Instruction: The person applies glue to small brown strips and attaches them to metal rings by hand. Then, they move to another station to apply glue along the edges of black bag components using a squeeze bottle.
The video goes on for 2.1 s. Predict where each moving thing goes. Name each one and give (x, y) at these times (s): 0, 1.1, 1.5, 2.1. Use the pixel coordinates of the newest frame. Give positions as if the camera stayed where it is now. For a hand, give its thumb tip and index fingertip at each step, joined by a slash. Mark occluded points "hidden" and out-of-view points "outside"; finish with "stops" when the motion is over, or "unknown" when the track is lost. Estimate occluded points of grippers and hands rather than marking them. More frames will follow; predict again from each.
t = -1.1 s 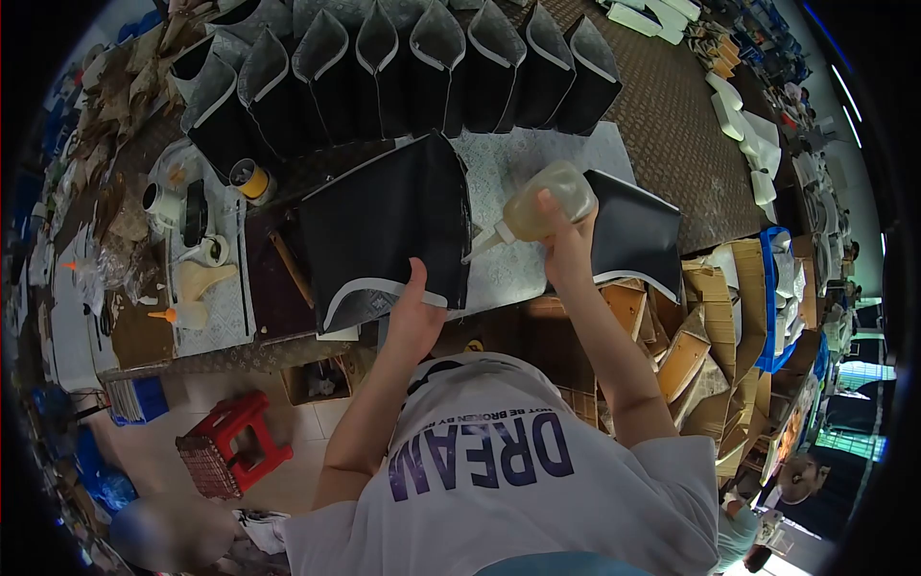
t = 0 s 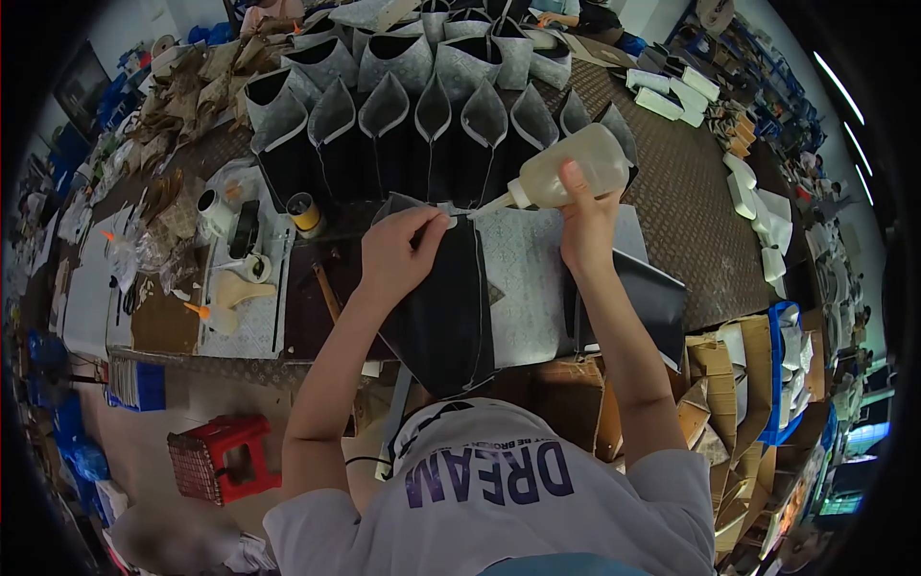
black leather bag panel with grey lining: (439, 302) (431, 288) (433, 273) (433, 295)
translucent glue squeeze bottle: (567, 168) (549, 233) (549, 284) (552, 163)
left hand: (443, 221)/(440, 215) (433, 193)/(432, 189) (426, 176)/(424, 175) (437, 195)/(438, 194)
right hand: (571, 166)/(601, 146) (540, 233)/(586, 199) (535, 293)/(587, 247) (546, 166)/(588, 147)

